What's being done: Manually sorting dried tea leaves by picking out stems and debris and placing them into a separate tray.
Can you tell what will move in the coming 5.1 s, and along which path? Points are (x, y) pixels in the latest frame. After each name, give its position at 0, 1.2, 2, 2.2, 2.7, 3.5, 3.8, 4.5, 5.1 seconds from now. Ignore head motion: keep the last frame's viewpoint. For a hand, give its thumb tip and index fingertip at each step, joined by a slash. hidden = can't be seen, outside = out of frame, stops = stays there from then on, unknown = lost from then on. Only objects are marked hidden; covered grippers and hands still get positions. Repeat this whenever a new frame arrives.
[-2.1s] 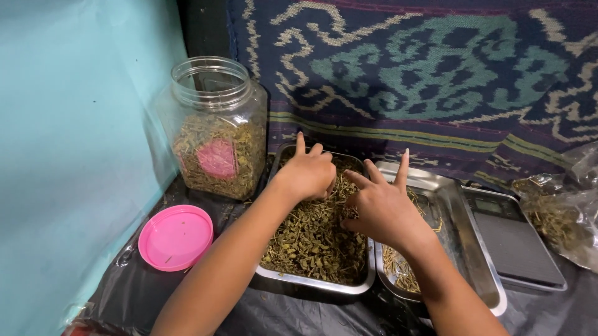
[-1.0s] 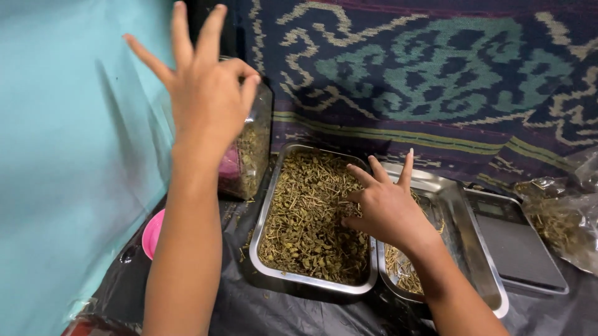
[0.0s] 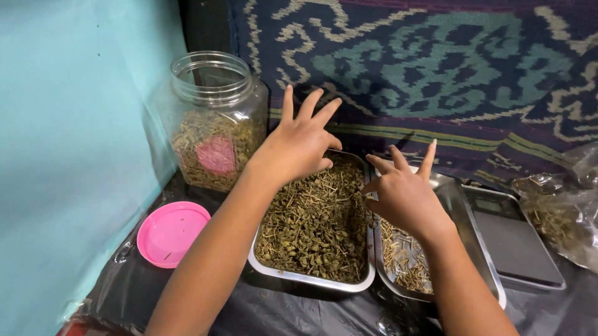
yellow-green dried tea leaf: hidden hidden hidden hidden hidden hidden hidden (347, 186) (335, 160)
left hand: (326, 169)/(334, 153) (326, 175)/(332, 152) (325, 174)/(331, 144) (325, 174)/(331, 138) (322, 174)/(325, 156) (316, 177)/(312, 175) (317, 178)/(316, 176) (342, 193)/(337, 190) (329, 162)/(324, 160)
right hand: (369, 209)/(366, 196) (362, 216)/(366, 207) (353, 202)/(353, 199) (354, 199)/(353, 196) (353, 198)/(354, 195) (365, 221)/(361, 215) (359, 225)/(357, 214) (348, 189)/(355, 185) (349, 191)/(351, 183)

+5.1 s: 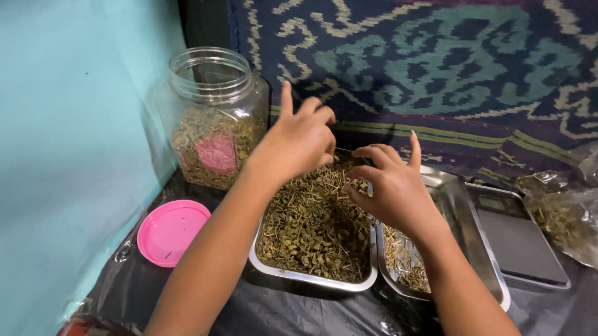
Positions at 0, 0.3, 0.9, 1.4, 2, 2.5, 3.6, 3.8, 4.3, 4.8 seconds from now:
yellow-green dried tea leaf: (335, 159) (318, 133) (241, 62) hidden hidden hidden hidden hidden hidden hidden
small dried tea leaf: hidden hidden hidden hidden hidden hidden (343, 164) (331, 128) (231, 68) hidden
left hand: (329, 161)/(325, 159) (315, 138)/(311, 133) (242, 65)/(234, 69) (318, 108)/(317, 89) (321, 124)/(319, 94) (321, 129)/(319, 95) (339, 162)/(336, 158) (328, 131)/(326, 127) (221, 67)/(224, 72) (325, 134)/(334, 115)
right hand: (350, 190)/(352, 181) (341, 200)/(345, 185) (338, 202)/(339, 183) (340, 202)/(340, 183) (336, 199)/(338, 185) (336, 191)/(330, 185) (351, 168)/(355, 169) (350, 191)/(352, 174) (340, 203)/(342, 181) (339, 226)/(326, 206)

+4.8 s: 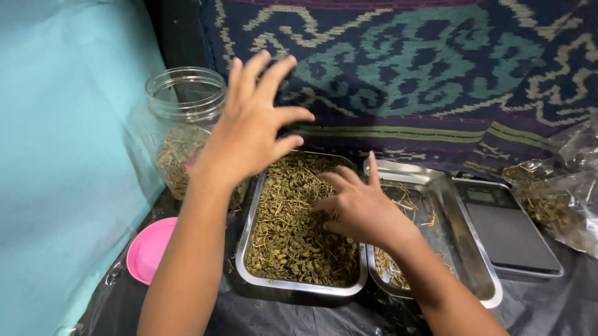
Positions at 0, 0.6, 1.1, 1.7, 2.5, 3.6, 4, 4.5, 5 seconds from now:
left hand: (301, 141)/(309, 122) (299, 167)/(302, 143) (320, 189)/(325, 173) (321, 179)/(315, 177) (298, 167)/(303, 154) (323, 191)/(322, 178) (328, 185)/(319, 181) (320, 179)/(307, 182) (325, 178)/(312, 181)
right hand: (326, 231)/(313, 212) (324, 217)/(326, 216) (325, 187)/(328, 181) (328, 177)/(334, 176) (339, 216)/(333, 197) (335, 197)/(335, 185) (334, 191)/(337, 183) (337, 187)/(341, 181) (333, 187)/(333, 175)

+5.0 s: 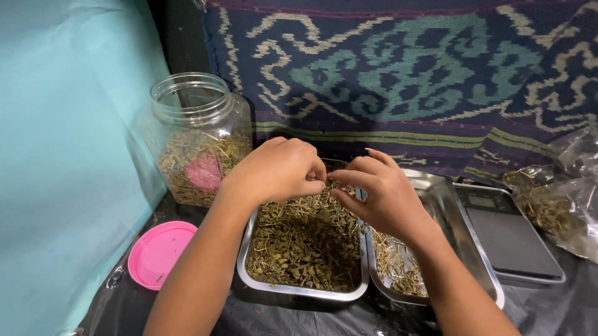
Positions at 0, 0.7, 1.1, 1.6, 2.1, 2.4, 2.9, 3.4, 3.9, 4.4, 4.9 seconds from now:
dried tea leaf sprig: (328, 184) (332, 181) (320, 172) (299, 130) (309, 154) (308, 153) (307, 151) (226, 87) hidden hidden hidden
left hand: (326, 182)/(313, 185) (328, 177)/(318, 179) (314, 168)/(307, 168) (292, 131)/(286, 130) (299, 155)/(293, 153) (299, 152)/(293, 152) (297, 152)/(291, 152) (214, 87)/(215, 93) (257, 89)/(253, 78) (316, 201)/(314, 187) (316, 205)/(317, 198)
right hand: (334, 191)/(334, 180) (333, 187)/(337, 183) (336, 205)/(335, 201) (338, 243)/(334, 230) (334, 220)/(338, 219) (340, 205)/(342, 200) (370, 194)/(384, 193) (347, 200)/(357, 185) (342, 205)/(351, 190) (346, 221)/(340, 207) (335, 233)/(336, 224)

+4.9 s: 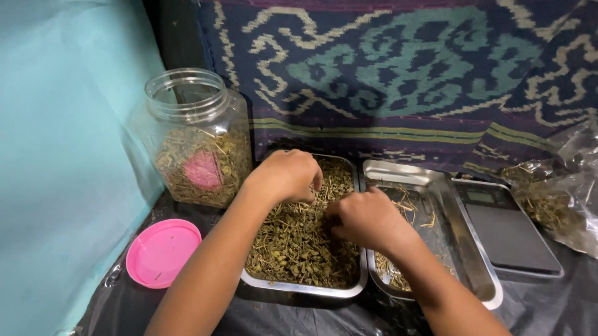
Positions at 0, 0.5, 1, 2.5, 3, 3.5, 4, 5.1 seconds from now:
thin dried tea stem: hidden (330, 193) (327, 179) (325, 188) hidden hidden hidden hidden
dried tea leaf sprig: hidden hidden hidden hidden hidden hidden (320, 189) (303, 156)
left hand: (314, 202)/(315, 195) (324, 194)/(327, 190) (319, 182)/(323, 176) (318, 182)/(299, 195) (314, 183)/(316, 168) (313, 183)/(313, 161) (317, 195)/(317, 188) (299, 150)/(290, 157)
right hand: (333, 230)/(335, 221) (342, 200)/(342, 199) (346, 191)/(340, 183) (337, 198)/(335, 195) (343, 202)/(336, 181) (330, 253)/(328, 240) (330, 197)/(331, 191) (333, 185)/(337, 184)

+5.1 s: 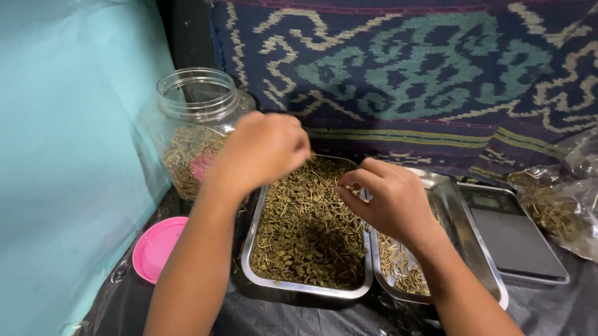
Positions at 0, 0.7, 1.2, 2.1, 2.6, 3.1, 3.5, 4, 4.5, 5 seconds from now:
curled green tea leaf with stalk: hidden hidden hidden hidden (336, 189) (337, 184) (332, 173) (326, 159) (308, 135) (224, 79)
left hand: (308, 151)/(298, 157) (225, 74)/(218, 59) (318, 157)/(316, 140) (308, 168)/(309, 165) (326, 201)/(324, 186) (330, 189)/(323, 184) (327, 184)/(314, 186) (319, 163)/(317, 157) (299, 138)/(298, 131) (217, 84)/(214, 84)
right hand: (341, 186)/(345, 186) (332, 197)/(339, 191) (334, 225)/(337, 219) (340, 212)/(338, 205) (340, 194)/(345, 191) (340, 189)/(347, 190) (345, 199)/(350, 196) (349, 210)/(346, 201) (351, 205)/(351, 198) (341, 204)/(344, 202)

